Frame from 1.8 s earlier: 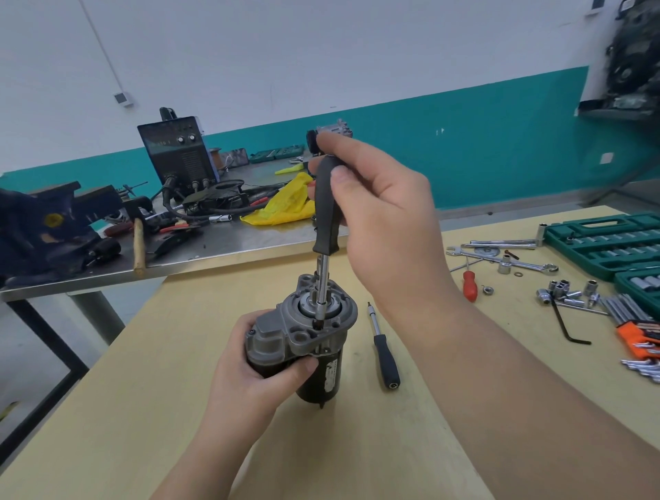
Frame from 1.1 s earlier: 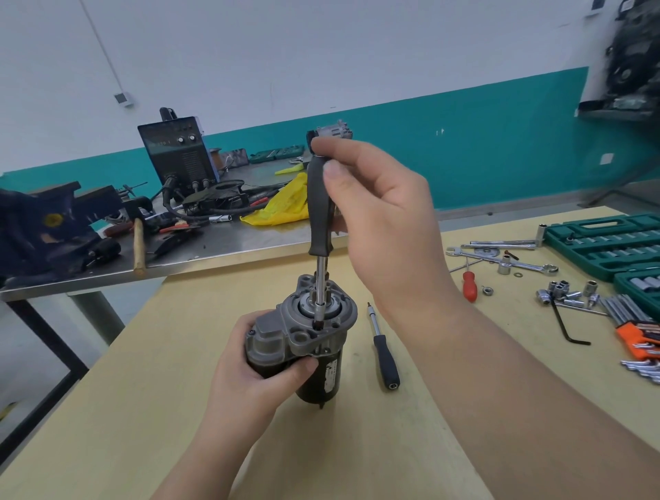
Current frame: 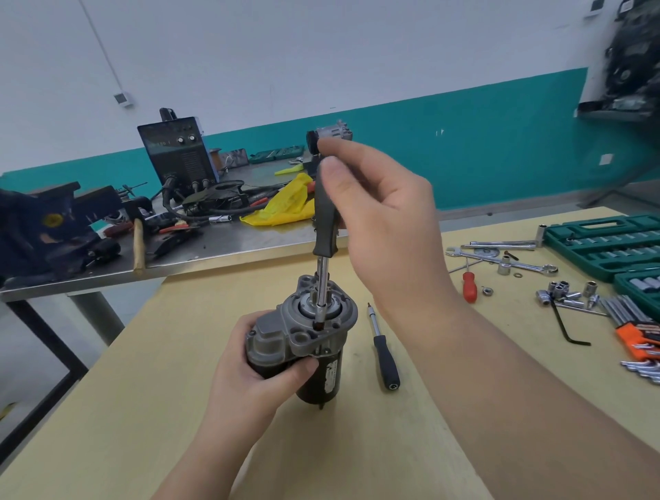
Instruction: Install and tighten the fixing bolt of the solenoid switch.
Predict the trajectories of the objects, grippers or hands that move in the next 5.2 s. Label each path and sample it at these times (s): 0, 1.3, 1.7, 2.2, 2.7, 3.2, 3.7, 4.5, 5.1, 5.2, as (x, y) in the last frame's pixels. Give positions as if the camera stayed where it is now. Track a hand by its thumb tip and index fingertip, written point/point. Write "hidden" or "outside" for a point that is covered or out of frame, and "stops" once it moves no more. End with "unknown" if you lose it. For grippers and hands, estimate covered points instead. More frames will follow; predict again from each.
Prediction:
black-handled bit screwdriver: (325, 238) (323, 238) (321, 239) (322, 239) (322, 239) (322, 241) (321, 240) (327, 243) (311, 244) (311, 246)
right hand: (335, 167)/(324, 145) (331, 172)/(318, 150) (328, 175)/(320, 149) (316, 175)/(318, 147) (330, 168)/(317, 149) (326, 173)/(319, 151) (315, 175)/(316, 150) (309, 176)/(325, 147) (307, 187)/(307, 168) (308, 202)/(303, 164)

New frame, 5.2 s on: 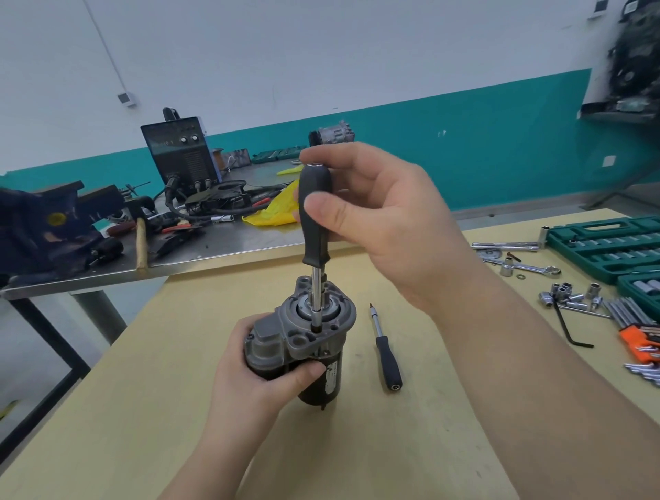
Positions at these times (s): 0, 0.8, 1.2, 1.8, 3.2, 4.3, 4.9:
starter motor with solenoid: (306, 342) (309, 341) (307, 342) (289, 343) (312, 373) (331, 372) (325, 353)
black-handled bit screwdriver: (316, 246) (325, 243) (391, 198) (423, 312) hidden (431, 337) (431, 337)
solenoid fixing bolt: hidden hidden hidden (338, 316) (338, 286) (320, 318) (303, 319)
left hand: (322, 376)/(288, 323) (323, 374)/(291, 325) (322, 380)/(289, 328) (286, 373)/(275, 324) (308, 393)/(305, 335) (328, 412)/(318, 348) (355, 380)/(316, 338)
right hand: (313, 202)/(307, 164) (319, 190)/(325, 149) (388, 125)/(411, 90) (392, 277)/(395, 277) (338, 291)/(329, 287) (325, 297)/(304, 302) (312, 284)/(301, 270)

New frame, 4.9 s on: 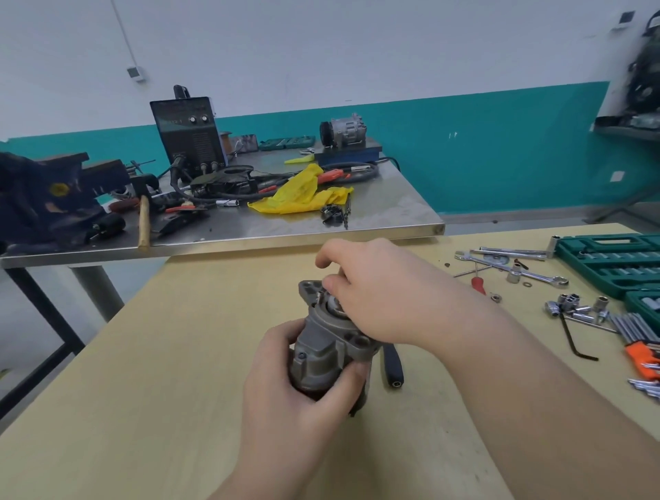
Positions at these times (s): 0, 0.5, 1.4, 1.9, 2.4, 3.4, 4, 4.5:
starter motor with solenoid: (332, 345) (332, 350) (298, 341) (303, 338) (300, 341) (322, 345) (302, 337) (305, 340)
black-handled bit screwdriver: (438, 337) (438, 337) (438, 337) (438, 337) (438, 337) (438, 337) (444, 338) (365, 190)
solenoid fixing bolt: (313, 309) (299, 309) (291, 311) (301, 308) (298, 315) (338, 342) (301, 320) (303, 332)
left hand: (362, 374)/(324, 329) (306, 346)/(262, 324) (314, 324)/(294, 299) (327, 337)/(307, 302) (323, 341)/(307, 305) (355, 383)/(319, 333) (331, 345)/(301, 306) (337, 355)/(318, 311)
right hand: (323, 274)/(312, 259) (316, 272)/(301, 258) (298, 313)/(285, 298) (303, 309)/(296, 296) (302, 319)/(297, 309) (380, 234)/(387, 248) (439, 334)/(446, 326) (358, 191)/(353, 183)

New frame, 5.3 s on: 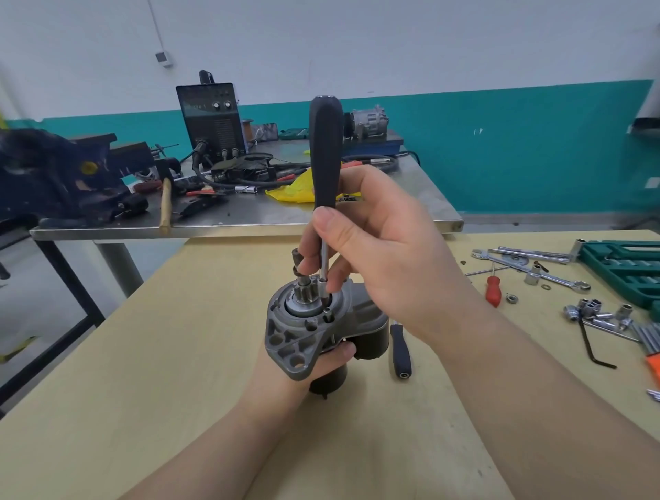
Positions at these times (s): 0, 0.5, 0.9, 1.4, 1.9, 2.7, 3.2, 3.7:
black-handled bit screwdriver: (326, 201) (326, 202) (322, 207) (324, 213) (309, 216) (321, 219) stops
left hand: (353, 344)/(335, 315) (363, 344)/(327, 308) (349, 352)/(327, 310) (376, 349)/(334, 304) (368, 339)/(329, 301) (385, 350)/(328, 301) (373, 357)/(326, 297) (357, 360)/(317, 322)
right hand: (322, 213)/(317, 198) (323, 215)/(316, 199) (323, 227)/(310, 201) (318, 252)/(309, 237) (315, 259)/(301, 252) (313, 271)/(312, 258) (314, 270)/(308, 259) (323, 266)/(306, 258)

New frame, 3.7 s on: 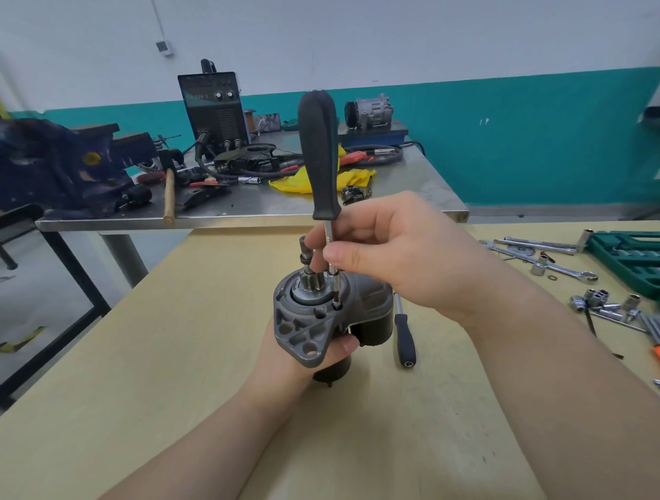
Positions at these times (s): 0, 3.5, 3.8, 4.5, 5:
black-handled bit screwdriver: (326, 201) (351, 207) (332, 207) (338, 207) (351, 209)
left hand: (362, 348)/(322, 311) (370, 343)/(338, 304) (359, 350)/(326, 314) (367, 359)/(335, 305) (362, 346)/(342, 303)
right hand: (328, 253)/(312, 245) (328, 262)/(328, 250) (325, 264)/(339, 249) (322, 266)/(336, 249) (318, 266)/(328, 249)

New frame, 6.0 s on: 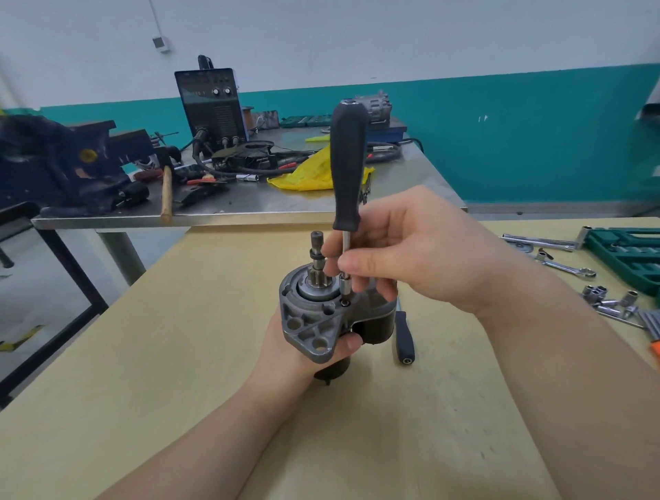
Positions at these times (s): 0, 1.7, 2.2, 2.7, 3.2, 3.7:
left hand: (361, 343)/(342, 300) (367, 344)/(335, 282) (368, 341)/(328, 305) (361, 348)/(330, 303) (367, 341)/(344, 289) (365, 353)/(337, 310)
right hand: (340, 264)/(332, 255) (324, 273)/(328, 250) (324, 267)/(326, 250) (337, 265)/(330, 257) (326, 267)/(335, 251) (321, 269)/(336, 255)

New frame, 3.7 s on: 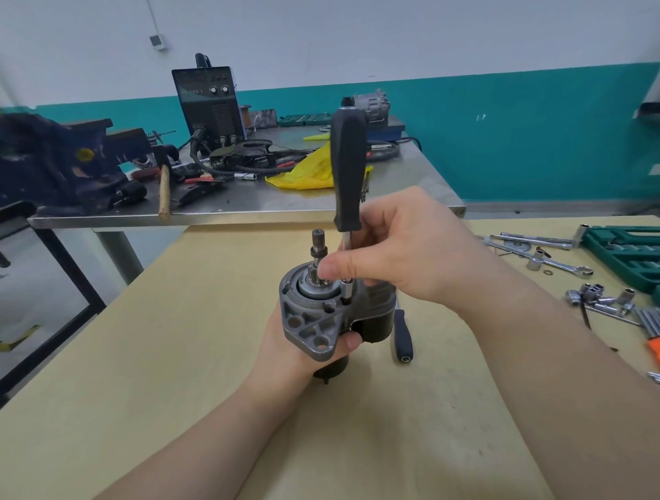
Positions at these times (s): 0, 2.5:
black-handled bit screwdriver: (348, 210) (370, 219)
solenoid fixing bolt: (346, 301) (364, 309)
right hand: (319, 267)/(334, 254) (349, 197)/(352, 162)

